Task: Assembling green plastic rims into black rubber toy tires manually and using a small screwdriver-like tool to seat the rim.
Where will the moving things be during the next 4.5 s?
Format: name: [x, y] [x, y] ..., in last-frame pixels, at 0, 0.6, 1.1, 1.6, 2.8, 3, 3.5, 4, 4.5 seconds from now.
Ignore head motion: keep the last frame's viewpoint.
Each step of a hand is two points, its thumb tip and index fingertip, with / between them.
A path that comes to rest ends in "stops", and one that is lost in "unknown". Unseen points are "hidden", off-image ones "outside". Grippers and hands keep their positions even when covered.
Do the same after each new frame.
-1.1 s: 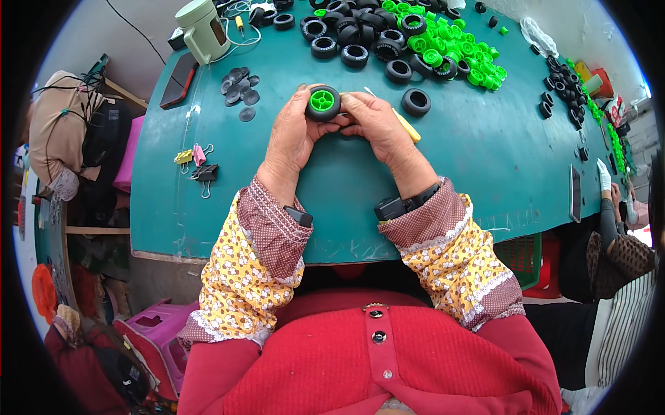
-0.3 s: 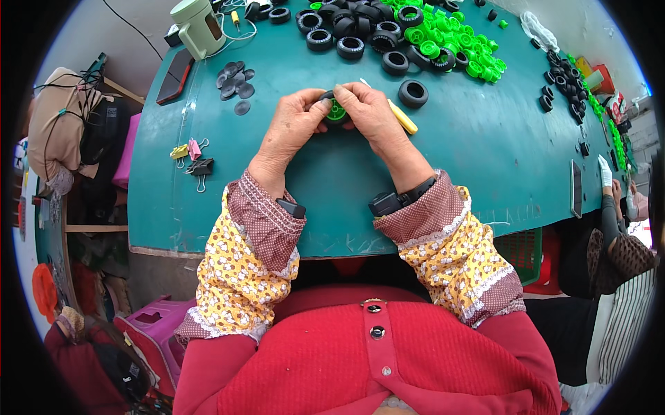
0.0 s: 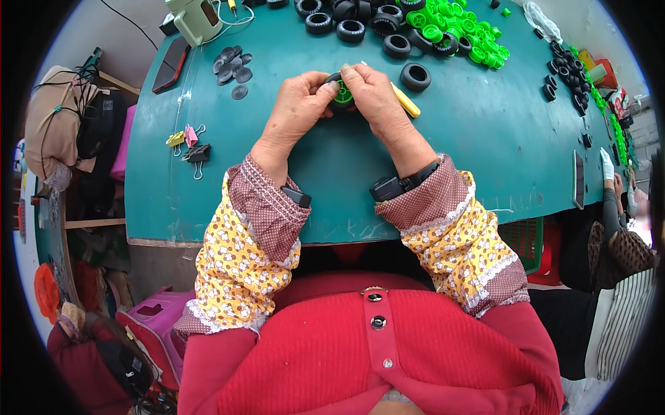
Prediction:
black toy tire with green rim: [341, 91] [328, 78] [319, 92] [323, 97] [323, 84] [329, 91] [332, 87] [332, 79] [340, 86]
left hand: [337, 84]/[337, 83] [310, 70]/[320, 76] [298, 68]/[325, 74] [305, 72]/[321, 79] [313, 72]/[326, 79] [321, 72]/[328, 80] [302, 68]/[320, 80] [309, 73]/[323, 71] [321, 84]/[330, 71]
right hand: [342, 68]/[338, 80] [322, 99]/[335, 60] [313, 118]/[319, 72] [312, 120]/[320, 85] [361, 64]/[341, 98] [342, 78]/[330, 97] [348, 77]/[335, 95] [329, 98]/[341, 67] [328, 108]/[348, 65]

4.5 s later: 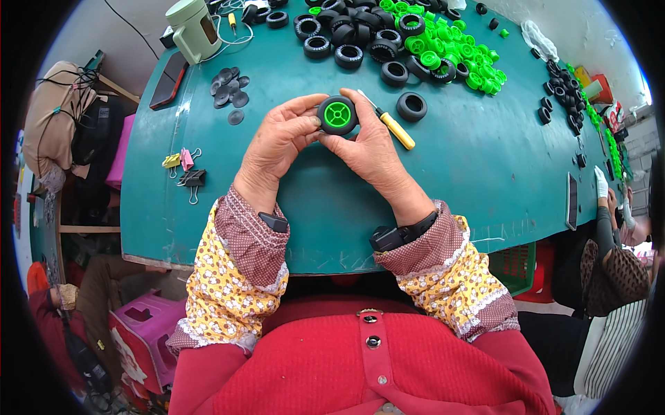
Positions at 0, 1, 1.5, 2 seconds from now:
black toy tire with green rim: [338, 115] [335, 124] [333, 127] [520, 199]
left hand: [319, 113]/[328, 98] [329, 106]/[344, 111] [329, 120]/[340, 121] [312, 104]/[324, 108]
right hand: [324, 138]/[346, 93] [314, 148]/[331, 106] [317, 151]/[333, 110] [483, 209]/[508, 175]

